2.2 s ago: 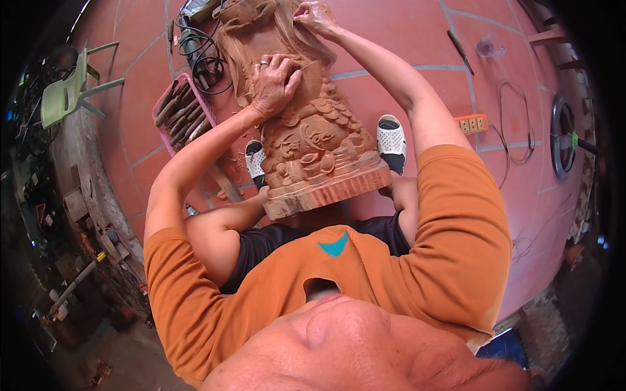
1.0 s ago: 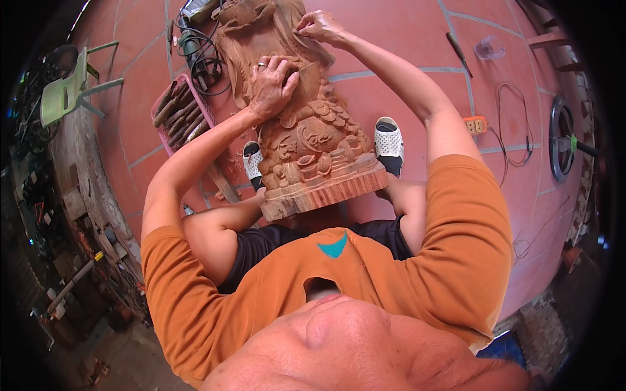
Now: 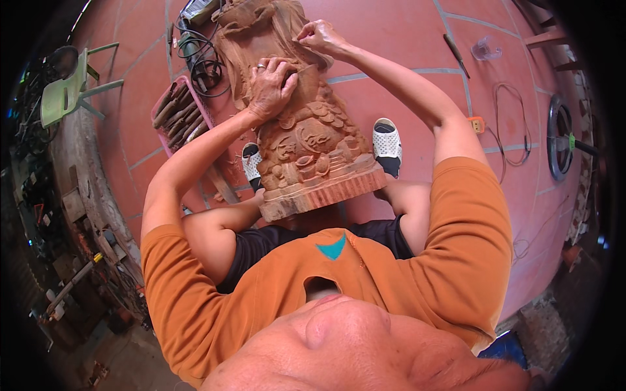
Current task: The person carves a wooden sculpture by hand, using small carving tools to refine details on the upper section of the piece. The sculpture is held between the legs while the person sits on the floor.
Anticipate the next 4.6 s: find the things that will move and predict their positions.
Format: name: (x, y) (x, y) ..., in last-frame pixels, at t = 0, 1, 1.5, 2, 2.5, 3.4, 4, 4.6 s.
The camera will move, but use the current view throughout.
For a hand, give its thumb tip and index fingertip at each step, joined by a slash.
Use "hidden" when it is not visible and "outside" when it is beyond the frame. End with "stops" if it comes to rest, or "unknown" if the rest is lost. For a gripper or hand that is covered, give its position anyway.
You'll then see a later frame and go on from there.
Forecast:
small wood-handled carving tool: (300, 39) (300, 32) (299, 28) (297, 23) (300, 17) (310, 35) (299, 22) (328, 49)
right hand: (297, 39)/(298, 37) (295, 33)/(295, 32) (293, 28)/(295, 26) (296, 21)/(297, 19) (296, 17)/(299, 18) (309, 39)/(305, 38) (292, 24)/(294, 22) (326, 53)/(327, 52)

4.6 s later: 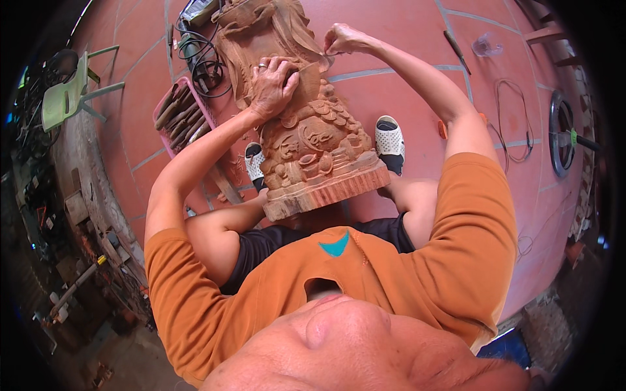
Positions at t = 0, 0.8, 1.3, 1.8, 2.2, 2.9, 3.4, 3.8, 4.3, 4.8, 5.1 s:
small wood-handled carving tool: (329, 48) (322, 40) (300, 31) (333, 56) (301, 15) (299, 17) (304, 21) (310, 35) (305, 20) (304, 15) (307, 33)
right hand: (327, 51)/(327, 50) (321, 46)/(319, 44) (297, 33)/(296, 30) (333, 55)/(331, 52) (294, 17)/(300, 19) (289, 20)/(298, 20) (298, 22)/(305, 23) (304, 34)/(309, 34) (300, 20)/(304, 24) (297, 16)/(305, 15) (298, 34)/(304, 35)

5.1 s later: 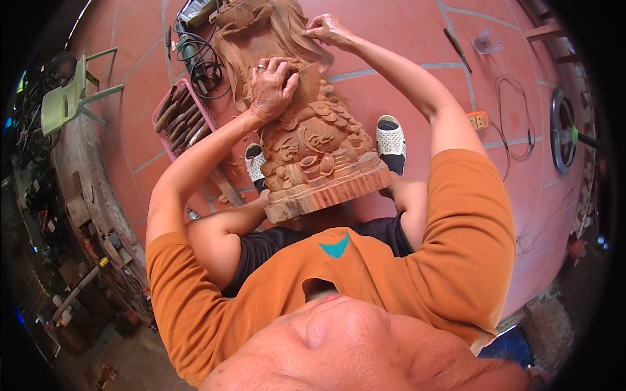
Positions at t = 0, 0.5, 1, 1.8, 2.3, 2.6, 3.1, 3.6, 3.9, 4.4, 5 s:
small wood-handled carving tool: (309, 31) (313, 31) (302, 21) (301, 25) (306, 26) (312, 32) (342, 53) (319, 36) (339, 51) (315, 28) (324, 35)
right hand: (300, 32)/(306, 33) (306, 34)/(312, 33) (294, 21)/(300, 20) (296, 26)/(301, 24) (300, 27)/(304, 23) (303, 30)/(305, 27) (332, 53)/(333, 52) (308, 35)/(308, 32) (328, 51)/(330, 49) (307, 28)/(311, 26) (316, 38)/(323, 39)

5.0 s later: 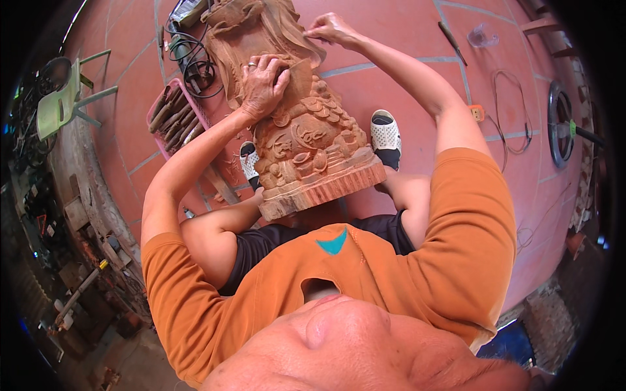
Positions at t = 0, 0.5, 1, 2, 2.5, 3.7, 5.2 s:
small wood-handled carving tool: (311, 32) (328, 44) (327, 45) (310, 37) (309, 31) (314, 34) (318, 44)
right hand: (303, 35)/(310, 36) (321, 48)/(329, 45) (320, 49)/(327, 47) (302, 41)/(309, 41) (300, 36)/(307, 36) (313, 36)/(310, 38) (318, 46)/(316, 46)

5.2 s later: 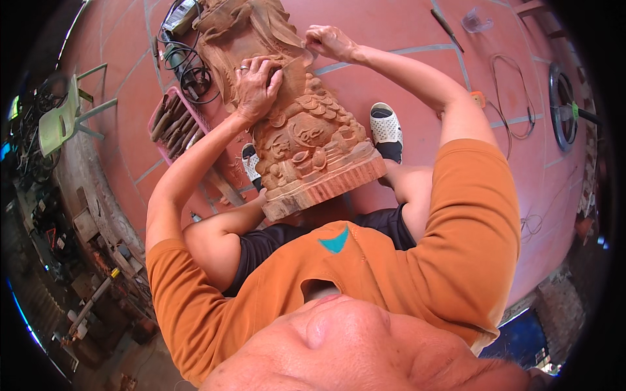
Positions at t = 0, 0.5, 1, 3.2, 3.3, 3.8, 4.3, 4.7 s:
small wood-handled carving tool: (310, 42) (309, 41) (324, 36) (313, 45) (321, 51) (315, 48) (289, 35) (308, 32)
right hand: (310, 44)/(308, 44) (309, 43)/(307, 41) (320, 41)/(319, 40) (311, 47)/(312, 45) (320, 54)/(322, 53) (314, 49)/(314, 49) (284, 38)/(287, 34) (301, 38)/(306, 35)

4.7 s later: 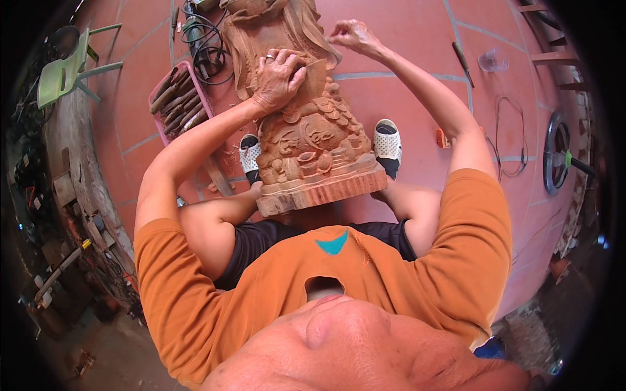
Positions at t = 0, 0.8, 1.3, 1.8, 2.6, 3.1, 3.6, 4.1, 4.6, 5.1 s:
small wood-handled carving tool: (335, 37) (310, 18) (304, 14) (317, 27) (311, 2) (299, 1) outside (302, 4) (314, 18) (310, 19)
right hand: (328, 42)/(332, 39) (303, 18)/(308, 17) (299, 15)/(305, 13) (309, 28)/(314, 26) (286, 12)/(290, 9) (283, 12)/(286, 10) (282, 11)/(283, 9) (286, 15)/(288, 15) (296, 29)/(297, 28) (295, 32)/(298, 31)

